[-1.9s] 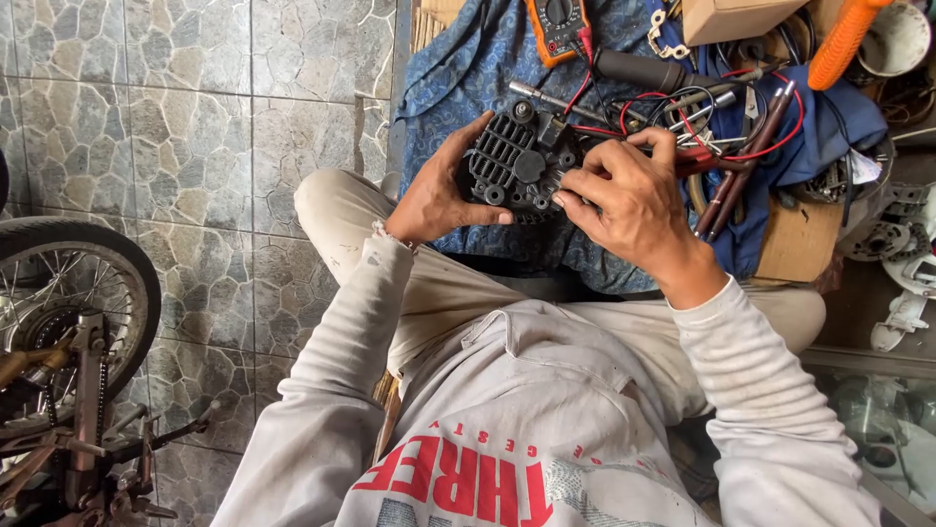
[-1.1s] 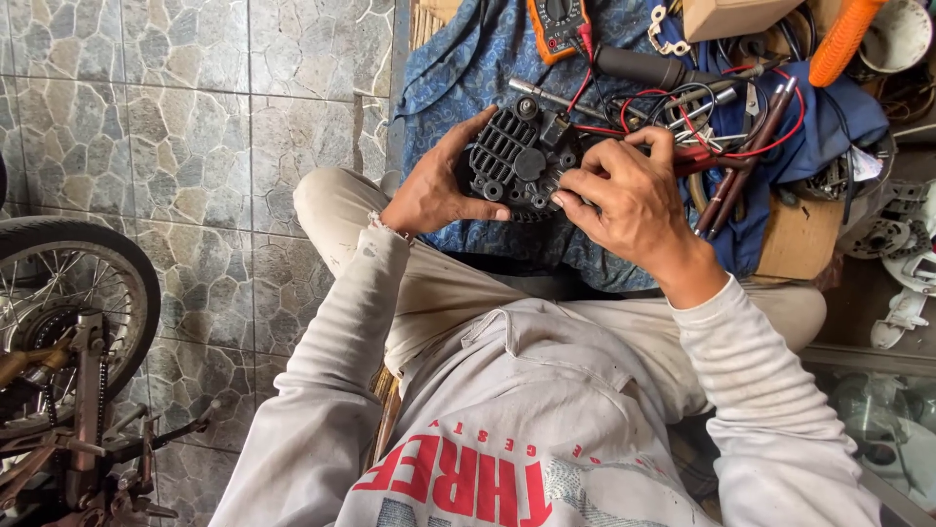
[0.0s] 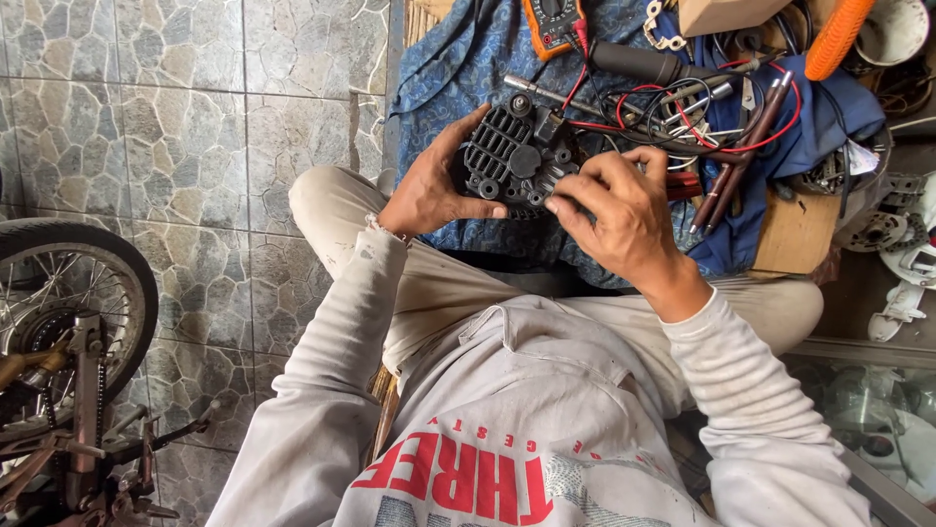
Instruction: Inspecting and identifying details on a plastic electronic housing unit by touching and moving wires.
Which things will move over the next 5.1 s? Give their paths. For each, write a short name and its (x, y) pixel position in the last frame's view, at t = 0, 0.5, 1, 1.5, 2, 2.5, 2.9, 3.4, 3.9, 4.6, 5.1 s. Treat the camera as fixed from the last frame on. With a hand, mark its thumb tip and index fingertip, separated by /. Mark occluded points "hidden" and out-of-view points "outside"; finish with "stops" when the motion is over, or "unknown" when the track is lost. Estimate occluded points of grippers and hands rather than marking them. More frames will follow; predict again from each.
small dark piece of sandpaper: hidden (562, 247) (588, 179) hidden hidden hidden hidden hidden hidden hidden hidden
left hand: (509, 221)/(488, 103) (523, 216)/(474, 113) (532, 224)/(445, 130) (552, 220)/(472, 145) (554, 224)/(472, 149) (553, 224)/(474, 147) (553, 225)/(476, 147) (551, 226)/(476, 145) (552, 224)/(477, 142) (547, 228)/(478, 140) (545, 227)/(480, 135)
right hand: (551, 200)/(558, 190) (561, 249)/(553, 213) (600, 186)/(594, 168) (576, 141)/(578, 122) (570, 140)/(569, 127) (574, 138)/(570, 132) (582, 139)/(576, 133) (583, 137)/(580, 130) (582, 138)/(577, 131) (580, 144)/(577, 140) (584, 145)/(582, 141)

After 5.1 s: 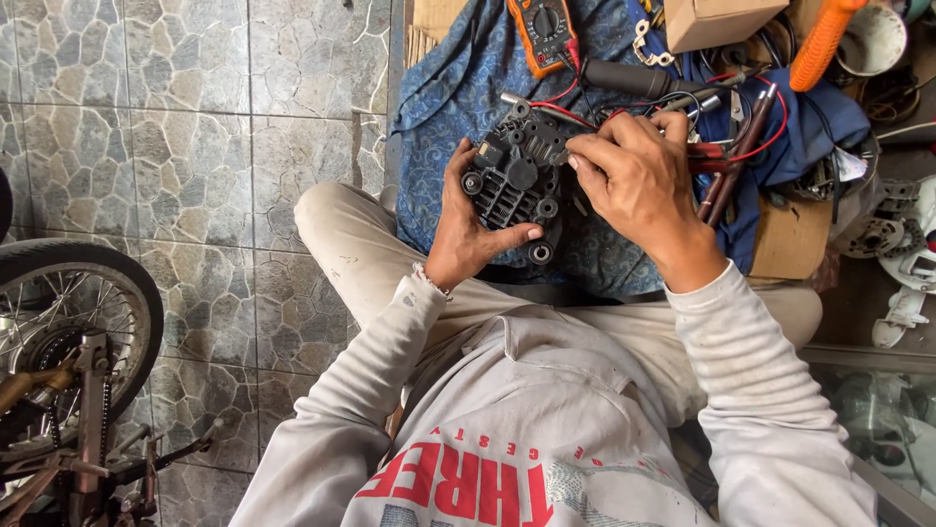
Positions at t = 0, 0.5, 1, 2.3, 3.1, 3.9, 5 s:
left hand: (540, 234)/(475, 147) (539, 233)/(474, 144) (538, 233)/(475, 144) (542, 232)/(473, 150) (520, 239)/(482, 139) (506, 240)/(490, 133) (494, 236)/(497, 129)
right hand: (575, 154)/(572, 150) (577, 153)/(573, 148) (576, 152)/(572, 151) (570, 151)/(567, 148) (575, 160)/(570, 154) (574, 173)/(571, 171) (567, 174)/(565, 174)

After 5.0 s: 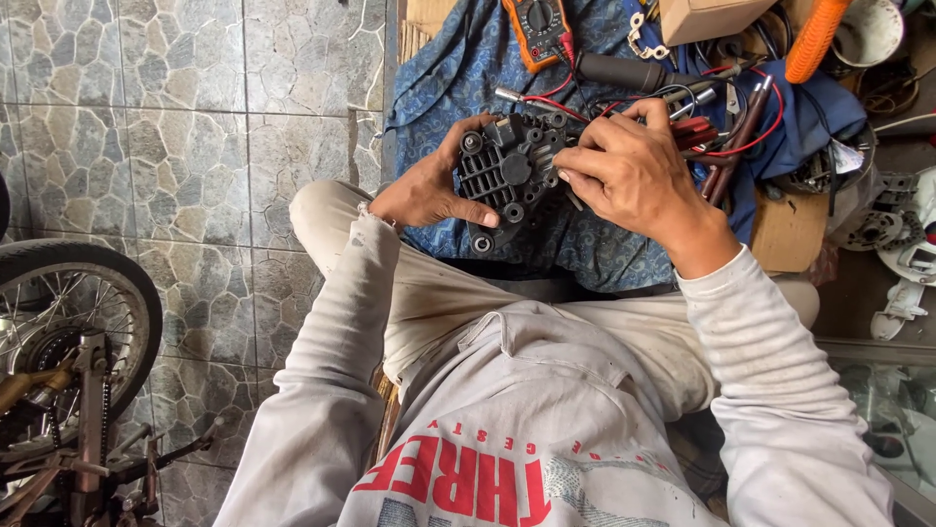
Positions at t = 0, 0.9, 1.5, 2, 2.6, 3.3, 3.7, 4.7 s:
left hand: (492, 229)/(495, 120) (496, 227)/(497, 120) (496, 227)/(496, 117) (537, 247)/(457, 124) (506, 235)/(473, 110) stops
right hand: (565, 165)/(563, 165) (587, 212)/(557, 182) (575, 240)/(537, 197) (572, 176)/(574, 160) (556, 180)/(557, 176) stops

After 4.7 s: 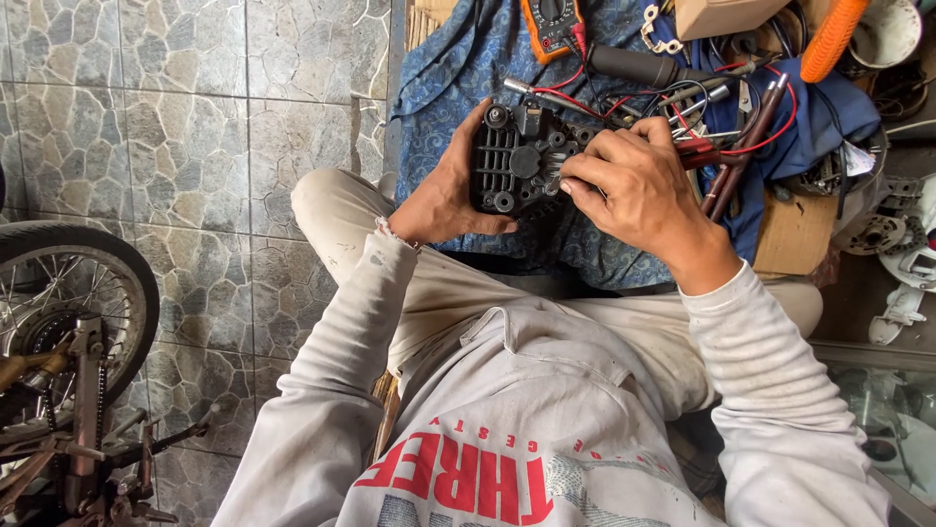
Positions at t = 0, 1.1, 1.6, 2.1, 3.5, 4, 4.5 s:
left hand: (508, 232)/(484, 101) (535, 224)/(468, 105) (552, 224)/(459, 129) (552, 224)/(462, 129) (526, 233)/(480, 108) stops
right hand: (567, 179)/(569, 175) (578, 172)/(576, 152) (579, 156)/(580, 142) (582, 154)/(581, 144) (576, 169)/(578, 163) stops

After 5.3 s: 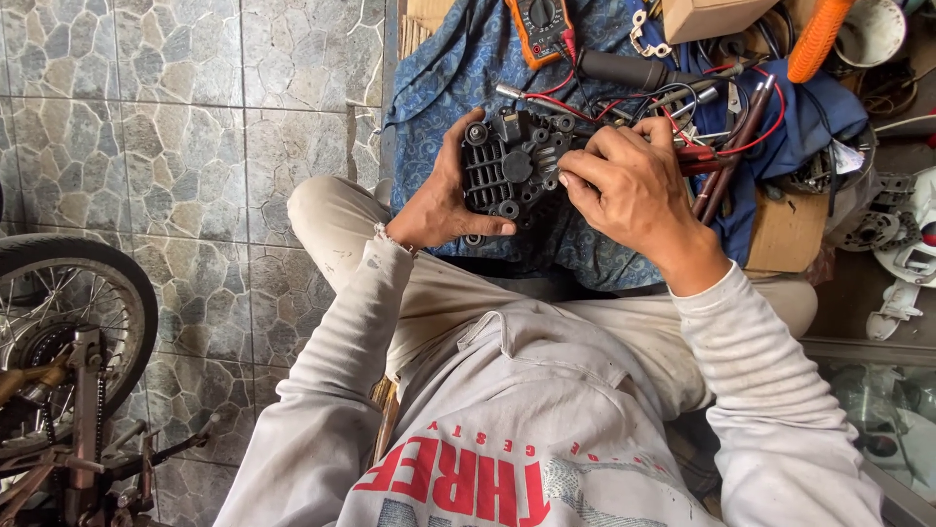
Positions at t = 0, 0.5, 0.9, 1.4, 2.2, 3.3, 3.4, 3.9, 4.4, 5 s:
small dark piece of sandpaper: hidden hidden hidden hidden hidden (603, 197) (596, 199) (536, 190) hidden hidden
left hand: (516, 236)/(481, 109) (513, 236)/(483, 107) (502, 230)/(472, 108) (517, 227)/(466, 119) (506, 232)/(478, 111) (555, 277)/(546, 229) (554, 279)/(534, 211) (519, 221)/(459, 110) (514, 223)/(473, 104) (516, 222)/(471, 106)
right hand: (567, 172)/(567, 166) (564, 173)/(564, 174) (555, 181)/(555, 177) (557, 177)/(554, 175) (553, 186)/(550, 184) (612, 205)/(604, 190) (606, 207)/(598, 189) (534, 190)/(541, 181) (521, 186)/(526, 182) (527, 193)/(533, 188)

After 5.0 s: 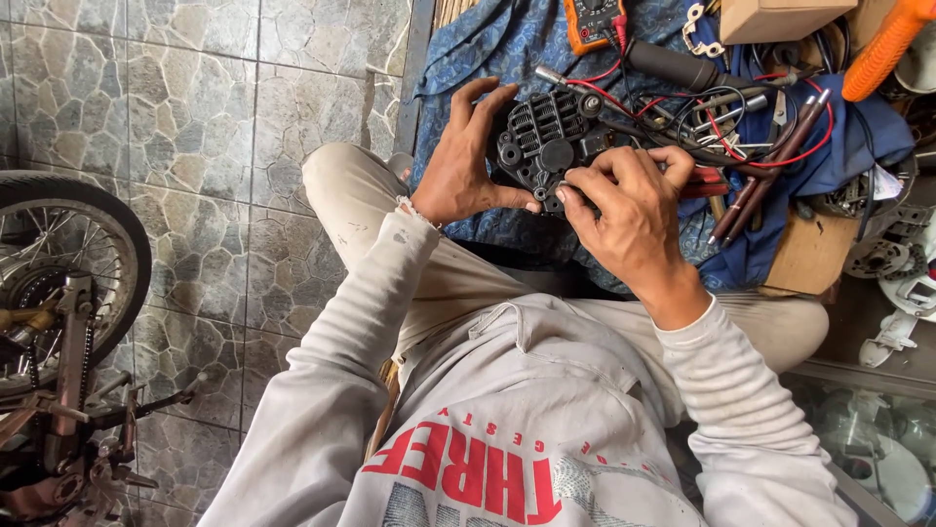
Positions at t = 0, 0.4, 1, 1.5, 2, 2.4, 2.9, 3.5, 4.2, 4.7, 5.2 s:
left hand: (542, 215)/(512, 88) (543, 214)/(506, 87) (548, 213)/(509, 88) (547, 213)/(509, 87) (546, 212)/(509, 89) (549, 212)/(508, 91) (548, 213)/(506, 91) (548, 214)/(505, 92) (549, 213)/(504, 92) (550, 205)/(531, 145) (569, 289)/(527, 273)
right hand: (562, 185)/(569, 181) (561, 182)/(568, 177) (566, 185)/(573, 180) (567, 185)/(574, 181) (567, 182)/(574, 181) (565, 177)/(572, 176) (566, 176)/(571, 173) (567, 181)/(574, 179) (567, 182)/(572, 183) (589, 266)/(587, 244) (593, 269)/(596, 251)

